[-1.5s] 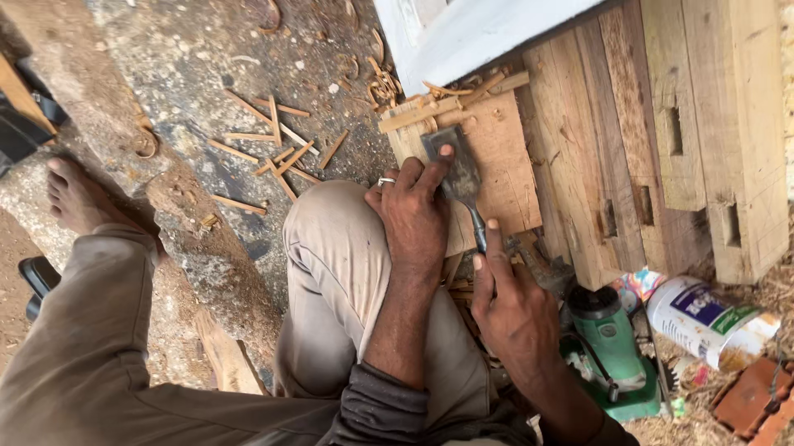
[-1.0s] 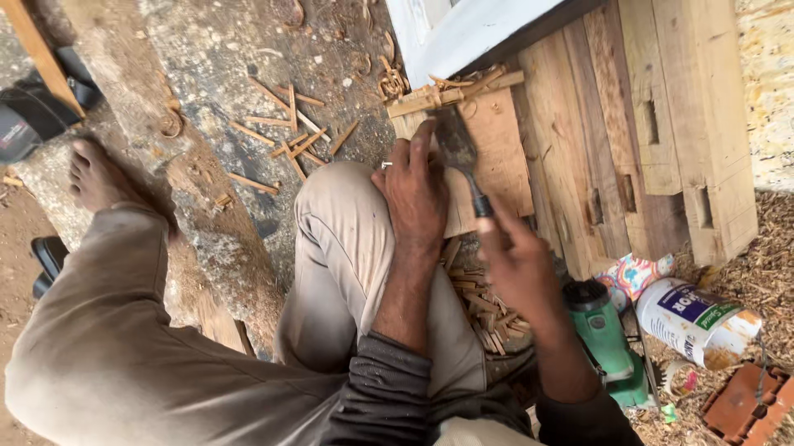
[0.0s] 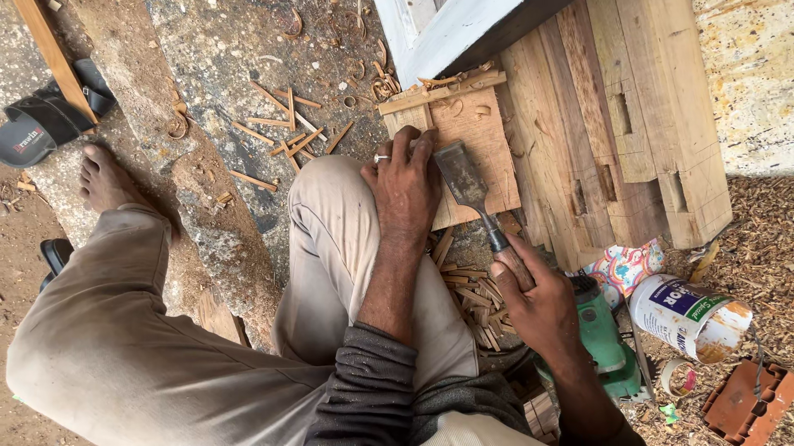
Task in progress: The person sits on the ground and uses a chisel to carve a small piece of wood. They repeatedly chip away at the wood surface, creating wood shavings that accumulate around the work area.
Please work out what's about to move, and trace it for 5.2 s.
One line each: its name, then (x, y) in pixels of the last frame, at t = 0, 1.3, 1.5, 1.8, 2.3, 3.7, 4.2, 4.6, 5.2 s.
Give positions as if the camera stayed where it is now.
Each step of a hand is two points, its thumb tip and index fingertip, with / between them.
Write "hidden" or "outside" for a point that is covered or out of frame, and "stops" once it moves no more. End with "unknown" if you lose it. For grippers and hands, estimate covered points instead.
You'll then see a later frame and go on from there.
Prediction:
wide chisel with wooden handle: (485, 217) (483, 217) (485, 217) (480, 218) (467, 196) (459, 175) (477, 201) (459, 184) (501, 167)
left hand: (428, 161)/(432, 135) (426, 164)/(431, 133) (425, 160)/(431, 131) (434, 151)/(444, 152) (431, 161)/(448, 151) (425, 151)/(422, 138) (422, 154)/(430, 139) (425, 161)/(441, 134) (428, 147)/(426, 127)
right hand: (495, 268)/(507, 235) (498, 265)/(505, 230) (498, 263)/(505, 226) (490, 267)/(502, 228) (473, 245)/(486, 206) (469, 212)/(479, 176) (492, 251)/(498, 212) (468, 230)/(481, 196) (528, 199)/(500, 196)

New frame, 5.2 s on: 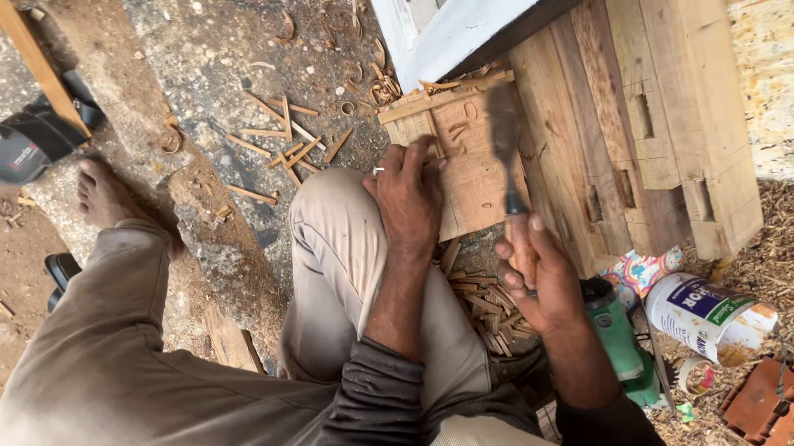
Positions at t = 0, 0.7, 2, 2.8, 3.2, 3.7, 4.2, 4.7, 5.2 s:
wide chisel with wooden handle: (511, 181) (513, 215) (488, 233) (489, 234) (488, 232) (486, 235) (474, 229) (491, 227) (486, 224)
left hand: (434, 162)/(431, 142) (442, 161)/(430, 168) (425, 175)/(433, 145) (426, 178)/(429, 141) (425, 176)/(430, 140) (426, 171)/(440, 157) (432, 165)/(435, 167) (431, 168)/(427, 151) (443, 170)/(449, 173)
right hand: (542, 216)/(511, 210) (534, 267)/(525, 238) (506, 280)/(516, 247) (506, 278)/(515, 248) (503, 277)/(511, 247) (499, 282)/(508, 244) (477, 272)/(495, 230) (503, 277)/(515, 239) (493, 270)/(508, 232)

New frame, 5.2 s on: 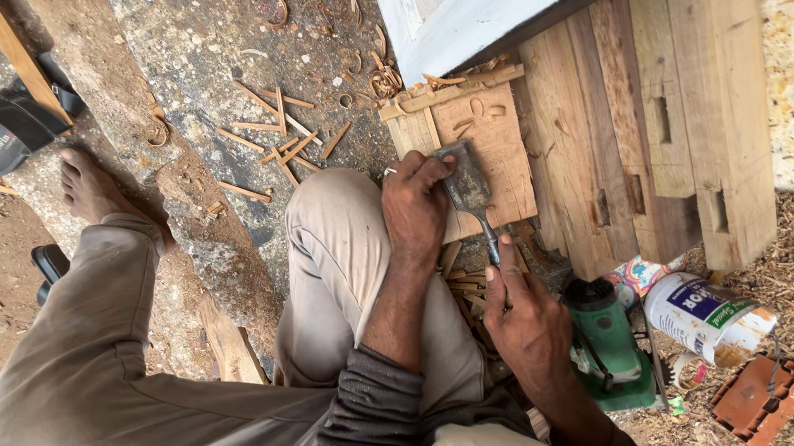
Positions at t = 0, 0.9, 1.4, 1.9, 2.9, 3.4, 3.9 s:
wide chisel with wooden handle: (485, 225) (473, 185) (522, 225) (498, 231) (466, 184) (475, 211) (462, 195)
small thin wooden stick: (433, 129) (431, 134) (430, 137) (428, 127) (427, 121) (427, 118) (426, 112)
left hand: (441, 167)/(447, 170) (430, 158)/(430, 137) (441, 166)/(431, 163) (426, 171)/(431, 138) (428, 171)/(441, 152) (428, 164)/(442, 154) (427, 169)/(440, 144)
right hand: (491, 274)/(508, 235) (490, 233)/(499, 196) (539, 273)/(536, 241) (517, 282)/(529, 250) (483, 240)/(492, 200) (485, 264)/(499, 219) (464, 241)/(483, 201)

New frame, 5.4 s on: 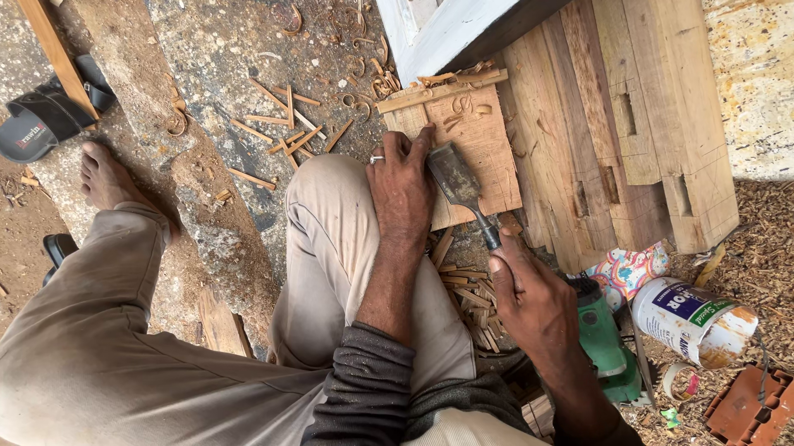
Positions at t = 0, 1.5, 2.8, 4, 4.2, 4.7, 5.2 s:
wide chisel with wooden handle: (480, 218) (451, 176) (461, 199) (578, 247) (586, 253) (593, 258) (602, 261)
small thin wooden stick: (424, 116) hidden (420, 119) (253, 120) (244, 120) stops
left hand: (415, 166)/(429, 128) (419, 162)/(436, 130) (419, 159)/(428, 131) (320, 147)/(304, 127) (470, 261)/(478, 258) (467, 276)/(485, 282) (486, 309)/(500, 303)
right hand: (496, 264)/(506, 229) (456, 218)/(472, 184) (471, 244)/(481, 212) (552, 302)/(557, 268) (560, 308)/(565, 269) (571, 311)/(574, 273) (579, 313)/(582, 276)

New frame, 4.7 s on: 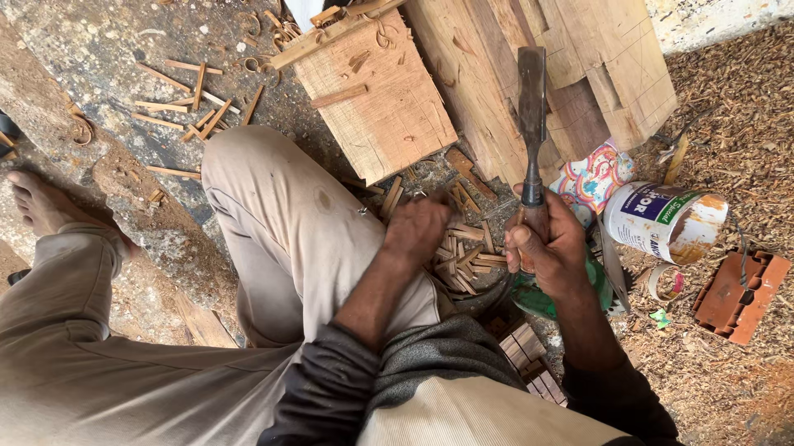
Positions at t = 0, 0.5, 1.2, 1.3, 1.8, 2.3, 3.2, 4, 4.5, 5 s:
wide chisel with wooden handle: (532, 168) (542, 169) (526, 158) (518, 156) (478, 148) (468, 149) (449, 147) (413, 153) (401, 158) (404, 155)
small thin wooden stick: hidden hidden (437, 176) (427, 168) (323, 68) (297, 82) hidden (308, 59) stops
left hand: (423, 217)/(444, 220) (447, 246)/(462, 237) (436, 177)/(446, 165) (421, 165)/(432, 148) (329, 83)/(317, 72) (304, 90)/(302, 74) (346, 102)/(330, 79) (327, 100)/(326, 72) (317, 102)/(325, 72) (317, 100)/(323, 71)
right hand: (517, 228)/(518, 189) (525, 228)/(527, 190) (513, 218)/(514, 180) (505, 216)/(504, 178) (475, 213)/(472, 178) (465, 214)/(462, 176) (450, 210)/(447, 170) (431, 205)/(439, 158) (423, 209)/(427, 159) (429, 197)/(431, 161)

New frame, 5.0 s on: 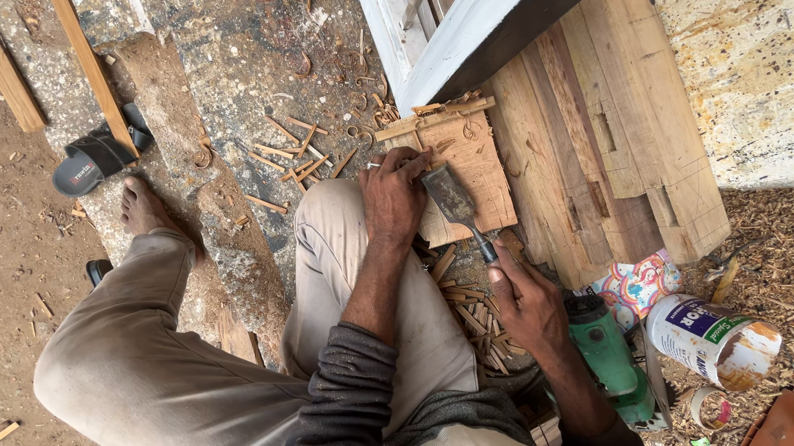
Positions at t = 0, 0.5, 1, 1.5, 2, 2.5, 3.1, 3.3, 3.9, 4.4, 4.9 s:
wide chisel with wooden handle: (478, 234) (470, 229) (477, 234) (475, 235) (455, 193) (473, 231) (454, 194) (456, 191) (502, 211) (454, 191) (489, 188)
left hand: (416, 175)/(428, 155) (413, 177)/(414, 134) (410, 181)/(408, 141) (419, 180)/(405, 141) (420, 185)/(394, 143) (416, 170)/(422, 168) (423, 175)/(435, 161) (423, 174)/(431, 152) (429, 174)/(427, 167) (417, 175)/(421, 153) (430, 172)/(428, 160)
right hand: (494, 275)/(499, 244) (484, 267)/(490, 236) (495, 276)/(501, 244) (489, 274)/(498, 242) (466, 232)/(474, 204) (486, 271)/(493, 236) (463, 231)/(471, 201) (465, 227)/(472, 201) (512, 252)/(520, 222) (463, 225)/(471, 196) (505, 223)/(490, 220)

